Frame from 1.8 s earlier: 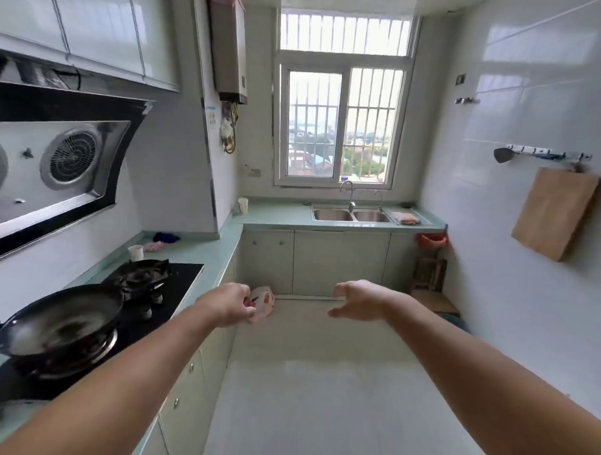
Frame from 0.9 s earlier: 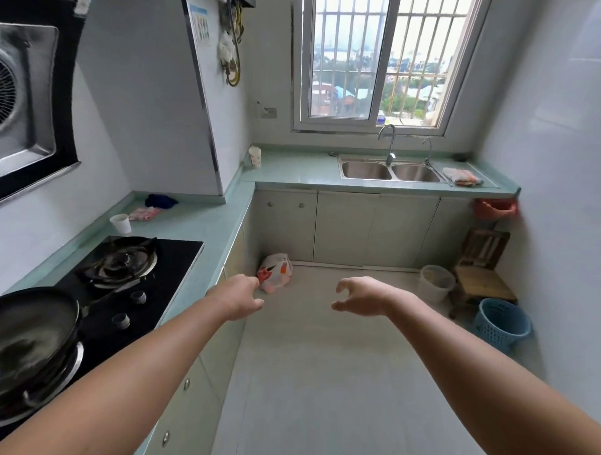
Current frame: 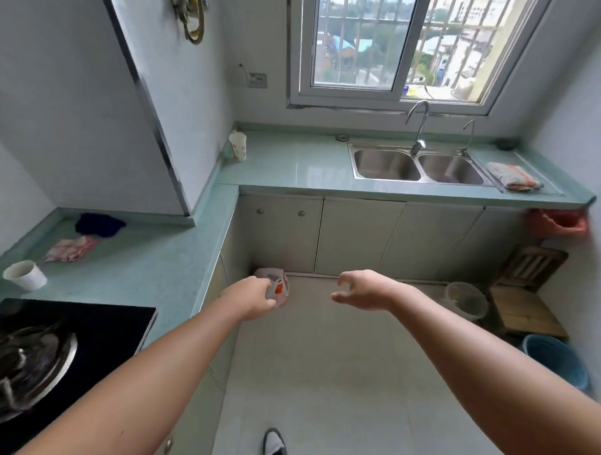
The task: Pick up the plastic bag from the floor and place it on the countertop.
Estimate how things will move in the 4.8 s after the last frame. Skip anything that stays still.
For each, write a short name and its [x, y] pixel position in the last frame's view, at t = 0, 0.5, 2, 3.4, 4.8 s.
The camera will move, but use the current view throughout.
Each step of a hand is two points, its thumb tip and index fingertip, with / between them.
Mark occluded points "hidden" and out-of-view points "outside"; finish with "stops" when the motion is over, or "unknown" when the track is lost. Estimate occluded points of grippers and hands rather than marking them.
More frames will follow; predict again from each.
white plastic bag with red print: [273, 286] [273, 286] [273, 286] [267, 286] [292, 207]
left hand: [273, 301]/[269, 294] [273, 249]/[268, 245] [276, 284]/[270, 282] [271, 285]/[270, 286] [267, 172]/[265, 169]
right hand: [332, 294]/[340, 284] [315, 240]/[320, 237] [294, 270]/[290, 267] [279, 265]/[280, 267] [306, 166]/[313, 165]

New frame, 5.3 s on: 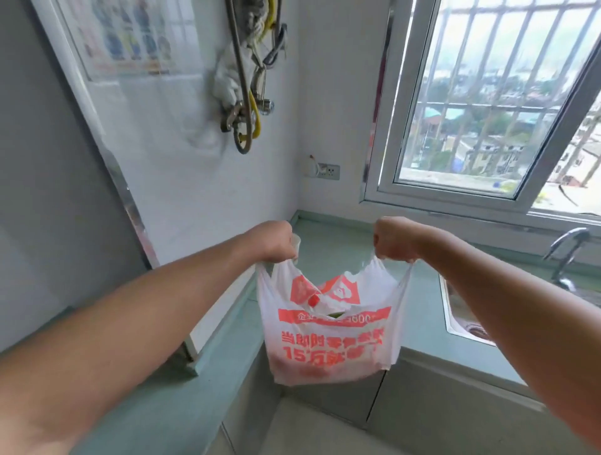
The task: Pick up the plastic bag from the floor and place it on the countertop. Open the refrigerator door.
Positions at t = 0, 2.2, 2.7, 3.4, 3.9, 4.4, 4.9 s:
white plastic bag with red print: [331, 324] [51, 399] [51, 409] [62, 413] [73, 431] [77, 421] [79, 424]
left hand: [287, 250]/[282, 255] outside outside outside/[0, 446] outside [64, 443]/[33, 432] [28, 441]/outside
right hand: [388, 249]/[389, 257] [92, 294]/[95, 301] [96, 321]/[81, 304] [81, 396]/[69, 394] [143, 419]/[113, 375] [74, 409]/[73, 379] [73, 388]/[103, 380]

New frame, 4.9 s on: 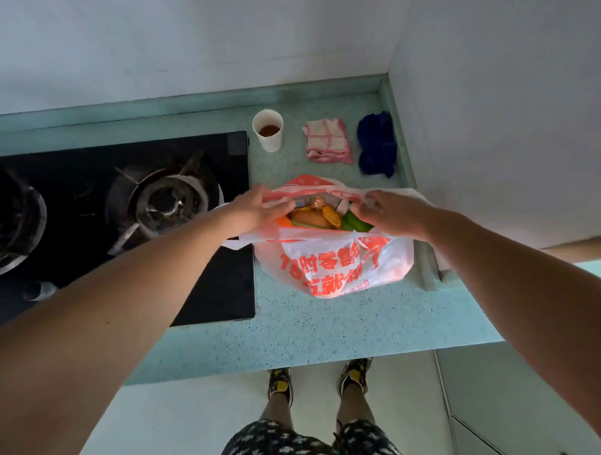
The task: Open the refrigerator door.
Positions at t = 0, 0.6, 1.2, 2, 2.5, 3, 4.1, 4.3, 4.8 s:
white plastic bag with red print: [329, 239] [323, 251] [322, 262] [326, 315] [354, 364] hidden hidden hidden hidden
left hand: [295, 207]/[275, 197] [278, 281]/[260, 215] [286, 254]/[277, 189] [238, 281]/[239, 246] outside outside unknown
right hand: [349, 204]/[368, 213] [366, 297]/[382, 219] [363, 247]/[367, 204] [327, 277]/[331, 235] outside/[214, 442] outside unknown

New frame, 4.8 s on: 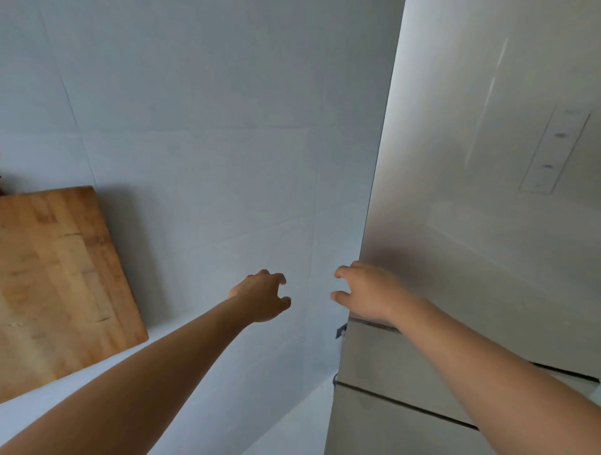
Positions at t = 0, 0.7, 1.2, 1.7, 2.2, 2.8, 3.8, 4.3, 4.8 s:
upper refrigerator door: [493, 178] [480, 167] [494, 167] [492, 167] [531, 197] outside outside outside outside
left hand: [288, 296]/[284, 278] [325, 253]/[331, 237] [369, 246]/[364, 237] [371, 252]/[369, 244] [393, 325]/[378, 303] outside outside outside outside
right hand: [331, 290]/[335, 271] [357, 224]/[355, 209] [391, 163]/[381, 139] [389, 164]/[381, 139] [406, 223]/[427, 162] [587, 308]/[600, 259] unknown

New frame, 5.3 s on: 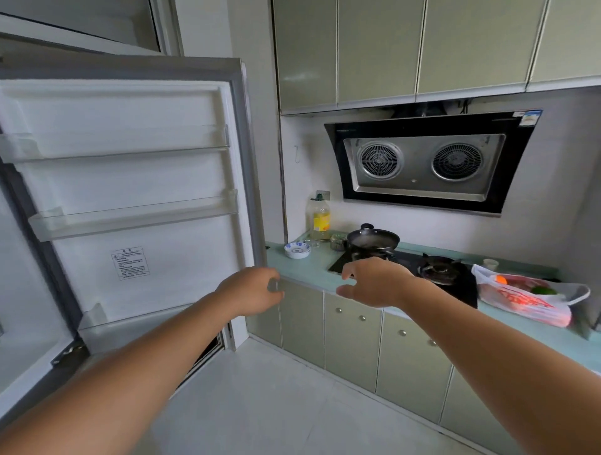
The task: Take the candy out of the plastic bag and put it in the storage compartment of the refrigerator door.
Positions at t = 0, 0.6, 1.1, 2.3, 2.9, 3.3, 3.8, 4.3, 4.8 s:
yellow wrapped candy: hidden hidden hidden [522, 291] [522, 291] [522, 291] [522, 291] [524, 286] [506, 263]
left hand: [282, 291]/[279, 277] [508, 321]/[494, 305] [551, 302]/[542, 292] [523, 270]/[519, 272] [517, 278]/[518, 278] [515, 284]/[519, 283] [513, 291]/[518, 288] [517, 289]/[522, 287] [507, 266]/[508, 265]
right hand: [336, 288]/[343, 276] [581, 339]/[579, 329] outside [551, 273]/[553, 278] [546, 282]/[546, 280] [536, 286]/[534, 279] [543, 287]/[545, 284] [543, 283]/[543, 281] [520, 286]/[515, 283]

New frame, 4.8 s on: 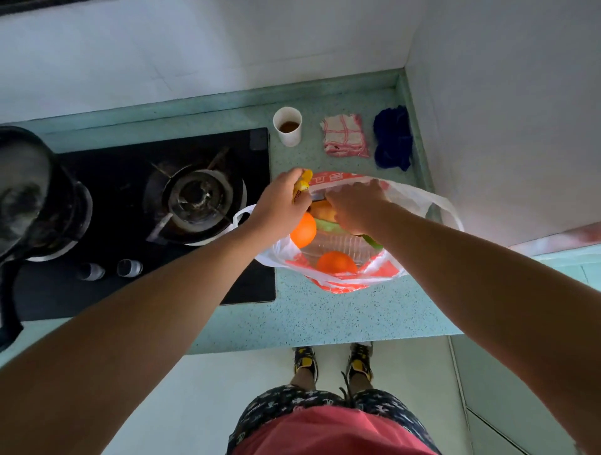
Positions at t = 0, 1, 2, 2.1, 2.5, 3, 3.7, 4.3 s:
yellow wrapped candy: [302, 182] [297, 175] outside outside outside hidden hidden hidden
orange-gold wrapped candy: hidden [358, 189] outside outside outside hidden hidden hidden
left hand: [307, 191]/[310, 176] [307, 184]/[306, 178] outside outside outside unknown
right hand: [340, 214]/[332, 196] [349, 174]/[344, 153] outside outside outside unknown

